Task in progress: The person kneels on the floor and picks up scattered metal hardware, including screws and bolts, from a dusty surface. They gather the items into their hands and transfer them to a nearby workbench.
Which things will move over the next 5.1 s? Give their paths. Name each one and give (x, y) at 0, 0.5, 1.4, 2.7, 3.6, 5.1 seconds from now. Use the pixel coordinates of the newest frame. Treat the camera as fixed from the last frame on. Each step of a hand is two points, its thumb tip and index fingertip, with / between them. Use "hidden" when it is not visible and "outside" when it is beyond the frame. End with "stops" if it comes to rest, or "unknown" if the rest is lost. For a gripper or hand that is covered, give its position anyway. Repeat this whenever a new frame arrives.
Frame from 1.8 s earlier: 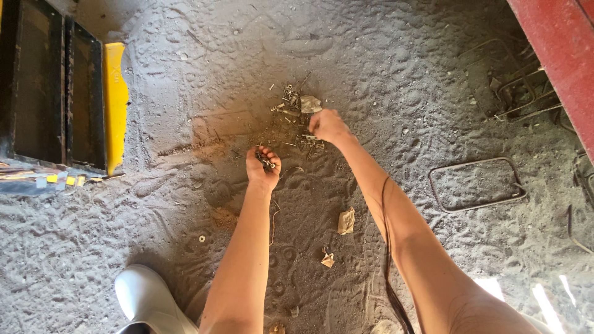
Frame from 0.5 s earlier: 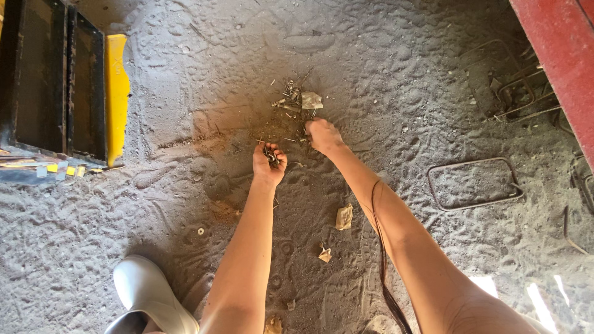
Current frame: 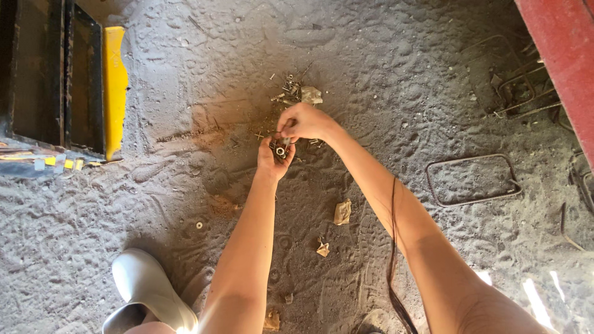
handful of screws, bolts and nuts: (279, 149) (276, 155) (244, 161) (257, 179) (237, 177) (122, 233)
left hand: (270, 137)/(281, 136) (266, 138)/(274, 143) (233, 140)/(238, 150) (257, 150)/(253, 164) (223, 160)/(231, 167) (99, 224)/(120, 229)
right hand: (285, 133)/(281, 130) (316, 154)/(320, 152) (319, 153)/(318, 150) (306, 161)/(305, 155) (236, 164)/(237, 164) (176, 221)/(171, 221)

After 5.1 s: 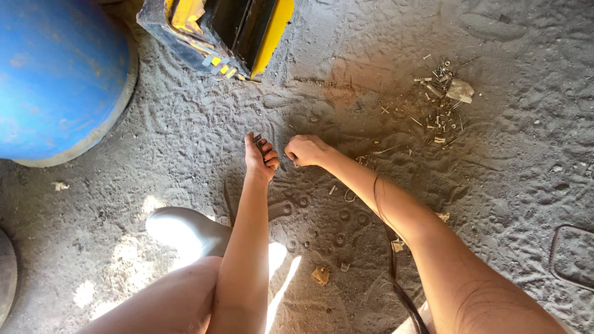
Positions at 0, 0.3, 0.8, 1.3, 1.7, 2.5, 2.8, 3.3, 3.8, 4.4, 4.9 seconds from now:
handful of screws, bolts and nuts: (261, 148) (264, 146) (274, 147) (348, 139) (379, 153) hidden hidden hidden (397, 149) (393, 151) (405, 150)
flat metal washer: hidden hidden (290, 131) (359, 131) hidden hidden hidden hidden hidden hidden hidden
thick metal bolt: (432, 89) (432, 89) (432, 89) (432, 89) (432, 89) hidden hidden (458, 120) (405, 139) hidden hidden
left hand: (250, 133)/(261, 144) (257, 131)/(261, 147) (273, 131)/(272, 145) (348, 122)/(349, 135) (380, 129)/(385, 144) (423, 123)/(422, 135) (411, 120)/(407, 134) (405, 119)/(400, 131) (401, 130)/(402, 142) (407, 129)/(400, 141) (417, 131)/(412, 141)
right hand: (299, 160)/(296, 158) (297, 168)/(296, 164) (306, 148)/(307, 145) (362, 132)/(364, 128) (391, 146)/(392, 142) (456, 114)/(458, 99) (454, 113)/(463, 104) (480, 115)/(476, 110) (418, 125)/(417, 126) (450, 125)/(453, 119) (458, 146)/(461, 134)

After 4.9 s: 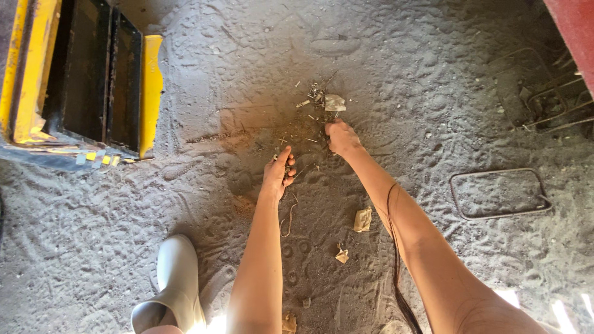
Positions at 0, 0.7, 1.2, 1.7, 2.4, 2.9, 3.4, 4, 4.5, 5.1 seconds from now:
handful of screws, bolts and nuts: (288, 168) (286, 165) (289, 157) (277, 164) (279, 164) (278, 160) (268, 156) (297, 159) (312, 156) (587, 108)
left hand: (288, 148)/(290, 158) (286, 145)/(291, 152) (279, 137)/(291, 145) (274, 147)/(279, 154) (278, 149)/(285, 151) (274, 141)/(281, 142) (265, 144)/(268, 149) (303, 160)/(293, 172) (314, 158)/(305, 169) (542, 115)/(507, 114)
right hand: (331, 144)/(329, 133) (315, 127)/(311, 123) (289, 145)/(285, 141) (315, 142)/(314, 136) (315, 135)/(311, 133) (291, 137)/(291, 138) (310, 132)/(318, 136) (322, 158)/(320, 147) (342, 150)/(340, 146) outside

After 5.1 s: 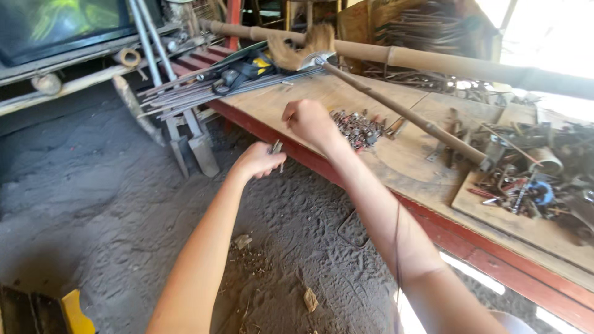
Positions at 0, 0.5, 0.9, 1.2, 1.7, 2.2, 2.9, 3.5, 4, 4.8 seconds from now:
handful of screws, bolts and nuts: (277, 150) (315, 95) (311, 93) (305, 105) hidden hidden hidden hidden hidden hidden
small dusty plastic packet: (243, 241) (243, 241) (243, 241) (243, 241) (243, 241) (243, 241) (239, 231) (236, 224) (244, 222) (164, 238)
left hand: (283, 157)/(273, 165) (318, 110)/(308, 101) (315, 103)/(310, 89) (296, 89)/(299, 76) (262, 189)/(261, 196) (231, 253)/(230, 250) (231, 246)/(227, 242) (232, 239)/(229, 233) (228, 240)/(225, 235) (203, 239)/(203, 241)
right hand: (294, 121)/(287, 120) (340, 98)/(332, 97) (331, 96)/(326, 94) (316, 80)/(310, 77) (266, 168)/(259, 167) (262, 219)/(253, 218) (258, 229)/(246, 223) (271, 224)/(255, 217) (275, 223)/(270, 222) (207, 236)/(207, 239)

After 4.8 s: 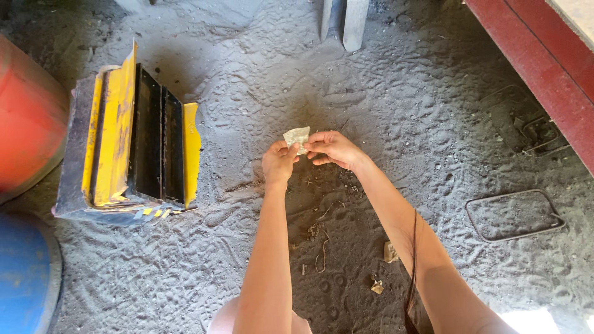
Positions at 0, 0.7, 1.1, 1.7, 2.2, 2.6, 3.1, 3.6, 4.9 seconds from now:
small dusty plastic packet: (297, 138) (298, 162) (292, 148) (374, 92) hidden hidden hidden hidden hidden
left hand: (297, 144)/(294, 145) (289, 152)/(284, 155) (279, 148)/(279, 148) (370, 114)/(368, 107) (510, 60)/(503, 53) (356, 140)/(351, 134) (306, 176)/(301, 168) (311, 163)/(307, 155) (291, 162)/(307, 160)
right hand: (307, 146)/(305, 148) (305, 154)/(302, 158) (299, 144)/(297, 146) (386, 102)/(382, 103) (553, 47)/(553, 36) (380, 114)/(376, 108) (342, 156)/(338, 147) (329, 148)/(323, 133) (303, 157)/(298, 152)

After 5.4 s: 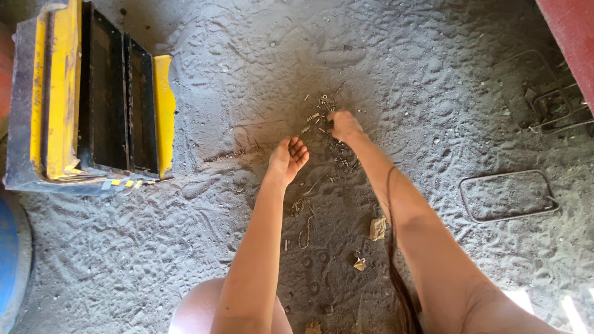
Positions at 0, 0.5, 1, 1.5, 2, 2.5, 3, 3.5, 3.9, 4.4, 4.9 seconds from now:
small handful of dark screws: (294, 153) (291, 156) (288, 150) (286, 143) (283, 137) (290, 130) (291, 134) (289, 134) (287, 137) (280, 141) (278, 150)
left hand: (287, 137)/(297, 141) (282, 145)/(292, 145) (297, 154)/(307, 147) (327, 120)/(333, 121) (278, 127)/(281, 129) (280, 118)/(289, 121) (279, 122)/(290, 122) (276, 123)/(293, 119) (278, 128)/(286, 129) (268, 133)/(280, 132) (267, 138)/(275, 140)
right hand: (333, 132)/(329, 119) (341, 130)/(338, 126) (325, 135)/(323, 132) (324, 131)/(318, 123) (352, 116)/(348, 107) (337, 129)/(327, 117) (338, 126)/(333, 120) (326, 118)/(321, 115) (311, 126)/(308, 120) (308, 126)/(314, 123) (317, 152)/(315, 155)

